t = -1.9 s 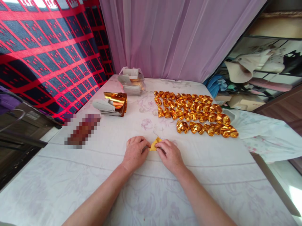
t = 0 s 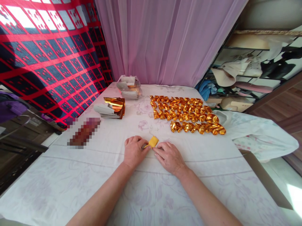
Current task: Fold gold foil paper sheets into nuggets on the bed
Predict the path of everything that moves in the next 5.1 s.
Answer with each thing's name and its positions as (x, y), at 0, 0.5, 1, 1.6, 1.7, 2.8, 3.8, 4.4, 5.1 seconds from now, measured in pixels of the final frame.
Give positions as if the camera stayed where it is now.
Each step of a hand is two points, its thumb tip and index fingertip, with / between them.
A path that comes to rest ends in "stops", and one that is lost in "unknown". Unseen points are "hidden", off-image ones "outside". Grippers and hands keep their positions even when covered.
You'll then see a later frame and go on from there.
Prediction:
left hand: (148, 146)/(148, 144) (143, 147)/(148, 144) (149, 152)/(152, 150) (149, 152)/(151, 149) (149, 152)/(150, 148) (150, 148)/(151, 146) (147, 154)/(149, 149) (147, 157)/(151, 150) (146, 157)/(151, 150)
right hand: (156, 153)/(152, 149) (156, 153)/(152, 149) (156, 153)/(152, 149) (163, 149)/(156, 141) (164, 149)/(156, 142) (154, 149)/(152, 148) (155, 148)/(155, 151) (154, 145)/(157, 151) (156, 146)/(158, 151)

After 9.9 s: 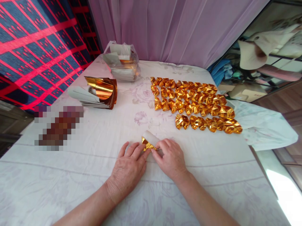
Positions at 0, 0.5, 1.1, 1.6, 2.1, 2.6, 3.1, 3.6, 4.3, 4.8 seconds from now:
right hand: (154, 148)/(157, 150) (156, 148)/(157, 149) (159, 148)/(157, 150) (159, 148)/(157, 151) (155, 148)/(152, 150) (154, 148)/(152, 150) (152, 149)/(151, 149) (150, 147)/(151, 147) (152, 142)/(151, 143) (153, 147)/(151, 145)

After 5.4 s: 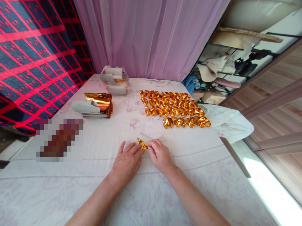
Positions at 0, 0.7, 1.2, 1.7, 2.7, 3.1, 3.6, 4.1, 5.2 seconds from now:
gold foil paper sheet: (143, 143) (144, 145) (144, 145) (146, 142) (144, 143) (144, 144) (144, 146) (146, 146) (147, 148)
left hand: (139, 157)/(145, 151) (139, 159)/(144, 151) (139, 159)/(145, 152) (140, 159)/(145, 151) (139, 153)/(144, 148) (138, 146)/(141, 143) (141, 146)/(142, 143) (143, 146)/(142, 144) (145, 150)/(145, 147)
right hand: (150, 146)/(146, 147) (140, 141)/(138, 129) (139, 137)/(138, 127) (149, 143)/(148, 133) (148, 150)/(144, 146) (149, 150)/(145, 146) (149, 150)/(146, 146) (150, 150)/(147, 146) (153, 148)/(148, 147)

